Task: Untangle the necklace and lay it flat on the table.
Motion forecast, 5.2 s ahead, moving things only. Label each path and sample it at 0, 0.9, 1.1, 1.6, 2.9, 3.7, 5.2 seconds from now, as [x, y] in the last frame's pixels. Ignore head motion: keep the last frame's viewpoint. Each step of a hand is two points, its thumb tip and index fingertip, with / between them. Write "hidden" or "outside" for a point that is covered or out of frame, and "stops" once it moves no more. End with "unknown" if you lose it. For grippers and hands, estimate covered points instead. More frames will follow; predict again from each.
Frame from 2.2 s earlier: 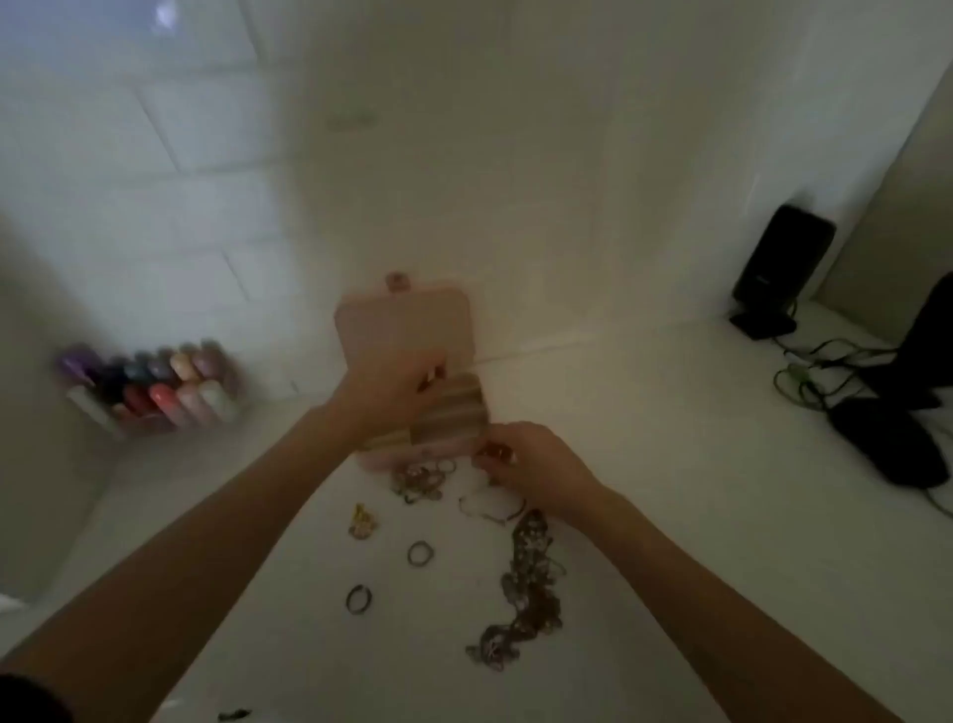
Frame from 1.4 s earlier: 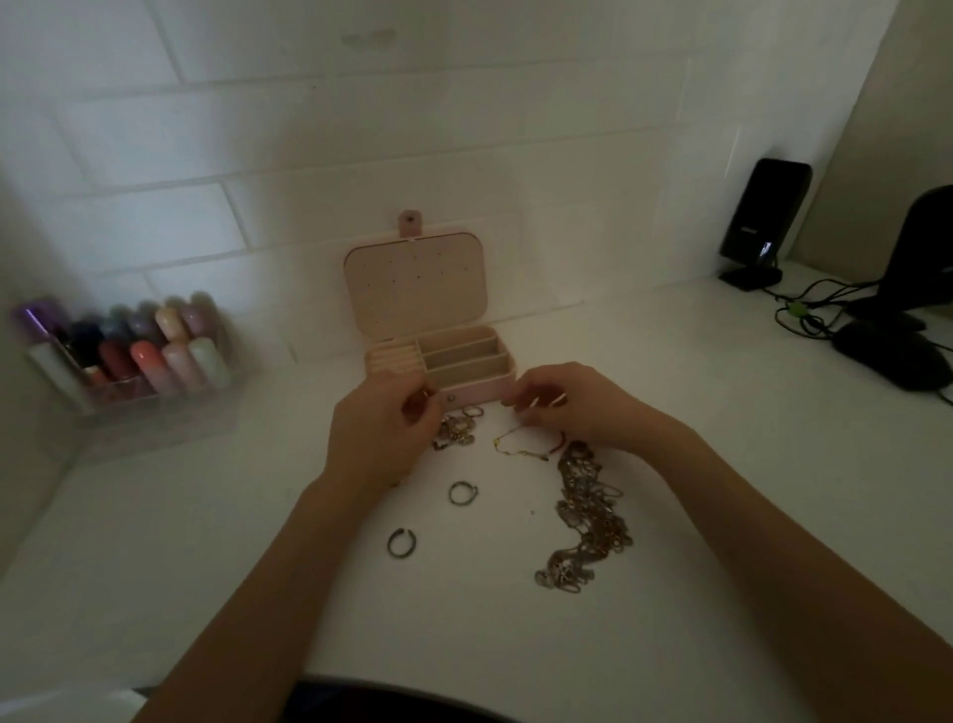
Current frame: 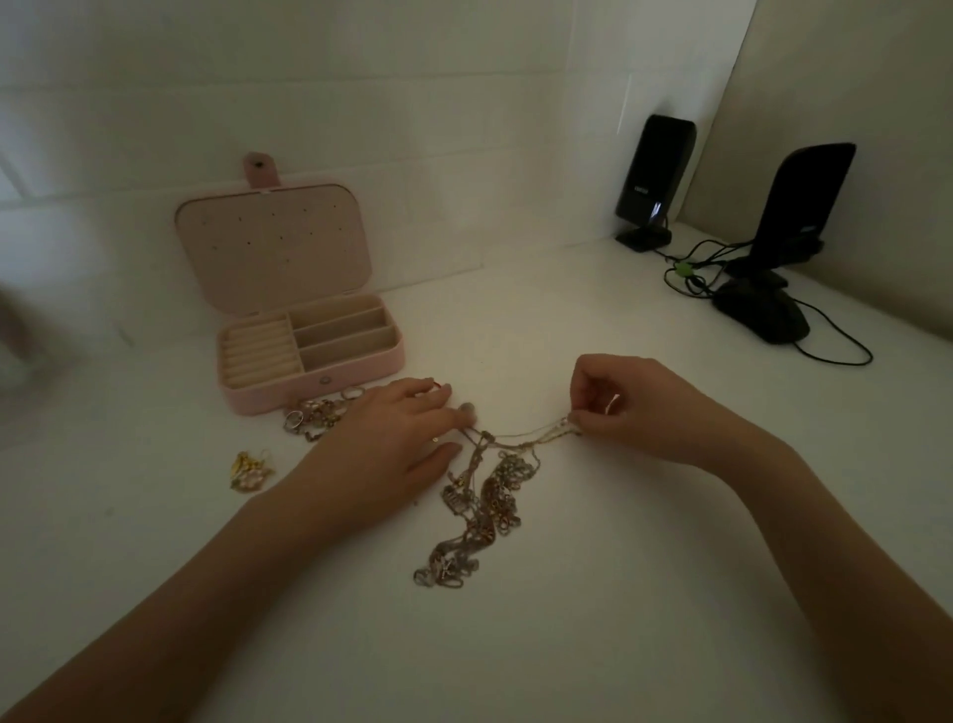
gold pendant necklace: [539, 438] [599, 411] [602, 418] [579, 369] [665, 389] [679, 321] [682, 401]
silver necklace with oval pendant: [506, 434] [590, 343] [589, 345] [539, 333] [550, 454] stops
left hand: [456, 440]/[473, 416] [545, 352]/[552, 366] [543, 335]/[550, 350] [493, 301]/[502, 318] [668, 359]/[681, 336] [599, 337]/[616, 353] [626, 382]/[617, 377]
right hand: [575, 419]/[580, 414] [601, 326]/[592, 317] [599, 339]/[588, 331] [613, 373]/[603, 377] [636, 326]/[636, 316] [788, 286]/[787, 271] [703, 380]/[701, 376]

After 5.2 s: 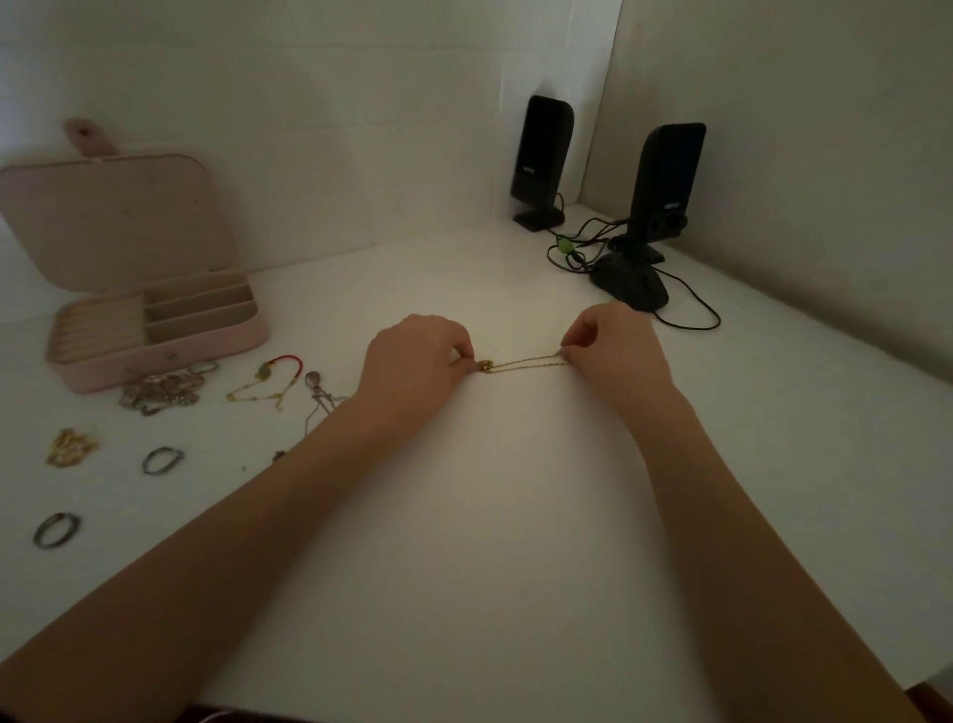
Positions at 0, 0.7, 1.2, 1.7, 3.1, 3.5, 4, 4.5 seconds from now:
gold pendant necklace: [521, 362] [502, 362] stops
silver necklace with oval pendant: [319, 397] [319, 397] [255, 404] [258, 405] [185, 358] [180, 341] [217, 340] [169, 301]
left hand: [477, 347]/[473, 344] [264, 346]/[294, 347] [311, 374]/[336, 363] [310, 366]/[311, 371] [284, 327]/[294, 306] [250, 309]/[248, 278] [268, 330]/[305, 324] [216, 308]/[190, 319]
right hand: [562, 346]/[560, 342] [320, 408]/[336, 377] [351, 349]/[357, 357] [372, 330]/[380, 335] [295, 374]/[291, 389] [333, 331]/[318, 355] [358, 302]/[348, 325] [373, 291]/[366, 315]

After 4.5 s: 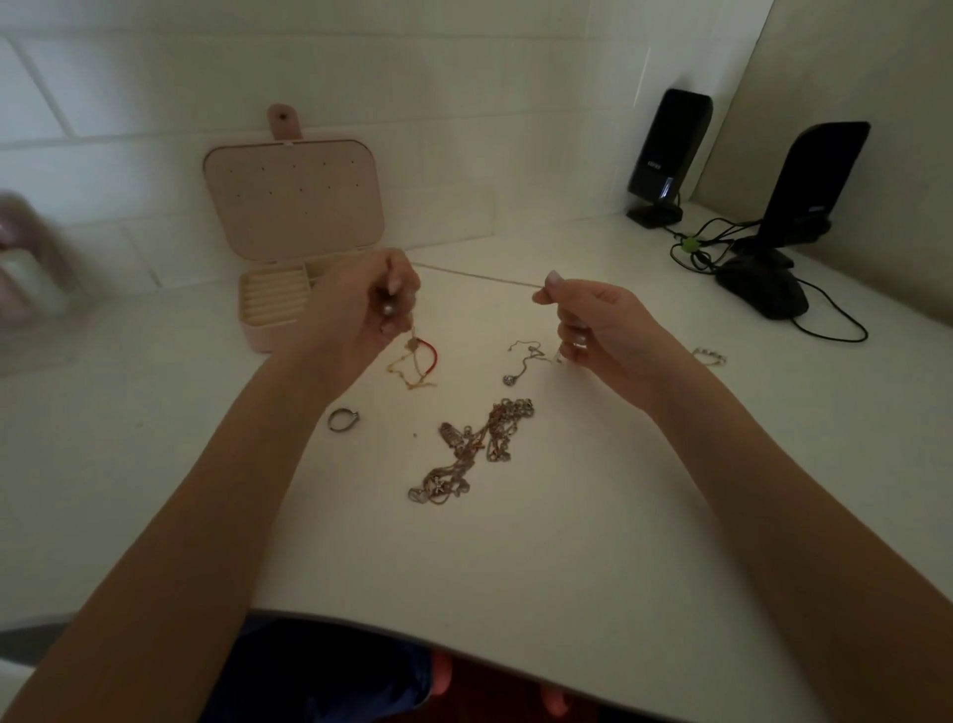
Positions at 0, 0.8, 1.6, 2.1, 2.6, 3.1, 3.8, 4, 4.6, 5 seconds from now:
silver necklace with oval pendant: [475, 276] [429, 320] [455, 303] [489, 287] [484, 291] [478, 247] [486, 213] [547, 193] [643, 265] [662, 326]
left hand: [396, 284]/[394, 293] [428, 271]/[418, 260] [406, 257]/[422, 226] [420, 281]/[430, 248] [425, 274]/[405, 250] [416, 177]/[417, 158] [503, 50]/[514, 18] [567, 35]/[583, 2] [579, 218]/[602, 191] [756, 216]/[760, 170]
right hand: [545, 278]/[532, 301] [479, 341]/[481, 363] [488, 331]/[478, 336] [551, 288]/[540, 297] [560, 288]/[548, 295] [545, 314]/[539, 324] [491, 297]/[498, 251] [484, 253]/[471, 246] [723, 274]/[695, 290] [729, 247]/[719, 232]

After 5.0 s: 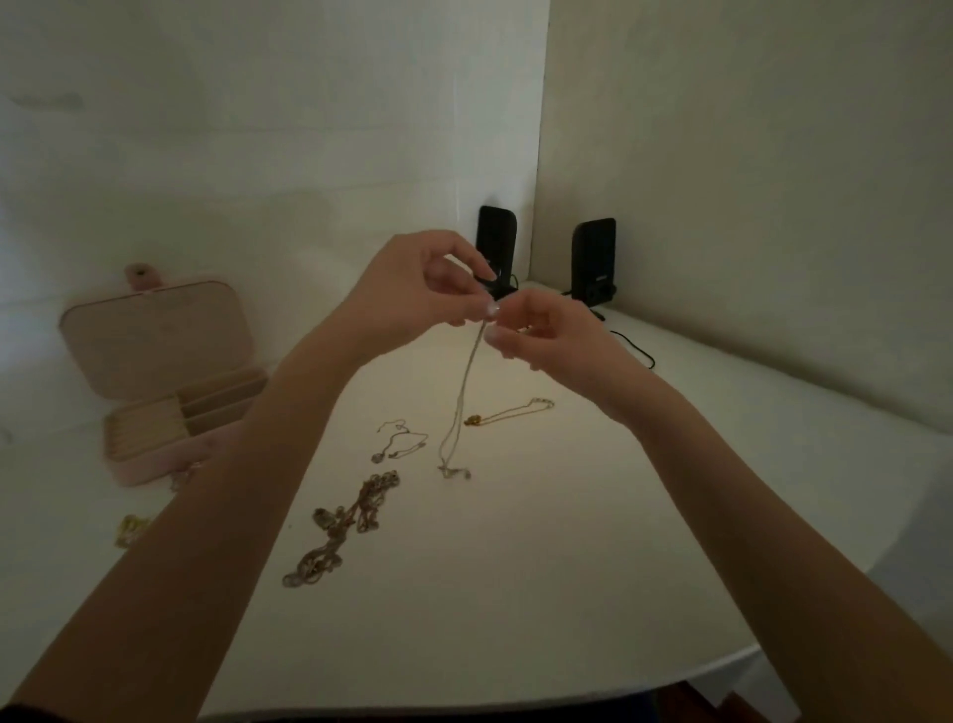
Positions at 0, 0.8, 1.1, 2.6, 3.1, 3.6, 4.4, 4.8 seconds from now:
silver necklace with oval pendant: [463, 391] [524, 399] [543, 369] [527, 448] [533, 441] stops
thin silver necklace with small pendant: [399, 441] [399, 441] [399, 441] [399, 441] [399, 441] [388, 442] [377, 427] [413, 372]
left hand: [494, 308]/[489, 279] [543, 360]/[546, 364] [530, 390]/[537, 401] [493, 425]/[489, 425] [376, 436]/[393, 433] [371, 448]/[373, 438] [368, 400]/[374, 410] [374, 352]/[384, 358]
right hand: [482, 330]/[482, 320] [542, 306]/[538, 305] [607, 291]/[601, 284] [554, 418]/[552, 412] [437, 450]/[432, 434] [398, 444]/[387, 423] [361, 428]/[359, 420] [438, 388]/[432, 389]

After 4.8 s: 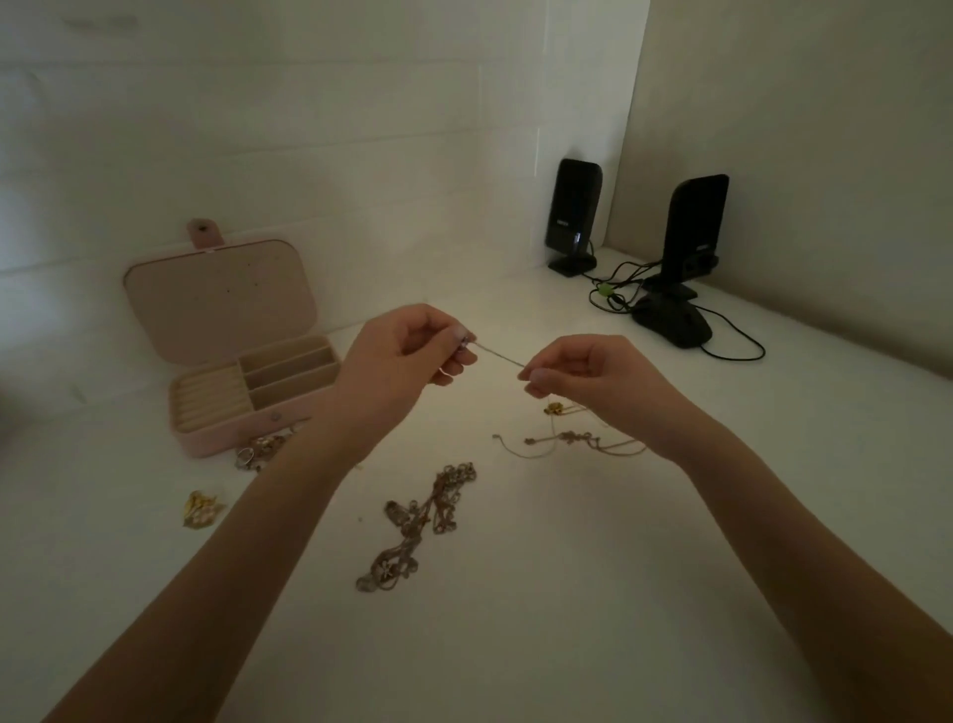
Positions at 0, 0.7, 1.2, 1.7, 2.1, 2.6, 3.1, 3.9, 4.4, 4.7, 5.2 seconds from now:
thin silver necklace with small pendant: [502, 356] [639, 421] [728, 408] [798, 421] [747, 381] [710, 473] [710, 477] [600, 495] stops
tangled bunch of chains: [417, 523] [417, 523] [417, 523] [417, 523] [417, 523] [417, 523] [417, 523] [409, 533] [398, 529] [394, 537] [394, 537]
silver link chain necklace: hidden hidden hidden hidden hidden hidden hidden hidden hidden [403, 401] [404, 429]
left hand: [459, 331]/[472, 340] [598, 311]/[589, 334] [566, 339]/[584, 366] [710, 381]/[727, 399] [602, 373]/[632, 390] [621, 426]/[622, 442] [652, 459]/[644, 471] [399, 526]/[402, 498] [415, 492]/[404, 488] [358, 404]/[346, 410] [320, 366]/[308, 383]
right hand: [529, 376]/[520, 376] [606, 349]/[602, 338] [705, 360]/[703, 347] [716, 333]/[708, 314] [743, 361]/[741, 347] [686, 460]/[675, 451] [694, 461]/[673, 446] [432, 504]/[423, 477] [419, 446]/[430, 449] [444, 410]/[444, 401] [452, 432]/[431, 424]

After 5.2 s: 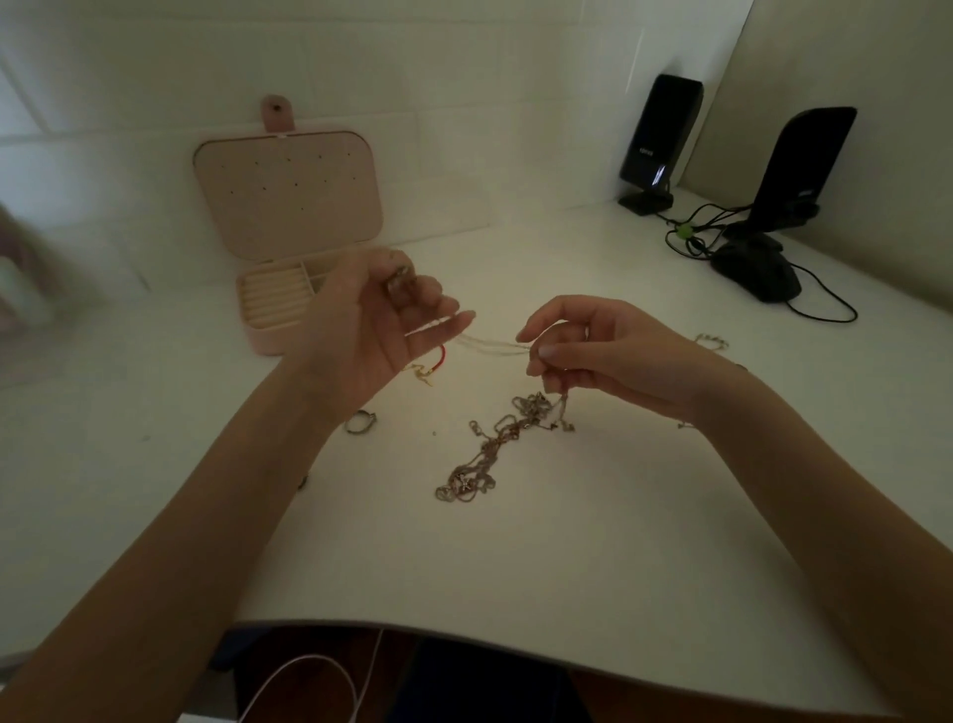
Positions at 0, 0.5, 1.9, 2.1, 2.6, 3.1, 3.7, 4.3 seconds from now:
silver link chain necklace: [494, 346] [517, 401] [541, 256] [543, 254] [573, 245] [577, 231] [587, 249] [617, 264]
left hand: [414, 268]/[404, 285] [499, 363]/[487, 376] [540, 286]/[541, 283] [532, 270]/[531, 281] [534, 293]/[533, 315] [518, 295]/[534, 309] [497, 305]/[541, 302] [488, 315]/[535, 319]
right hand: [539, 356]/[520, 345] [523, 406]/[526, 385] [551, 204]/[557, 207] [562, 204]/[567, 204] [623, 136]/[634, 147] [640, 142]/[646, 150] [631, 174]/[645, 189] [629, 191]/[643, 206]

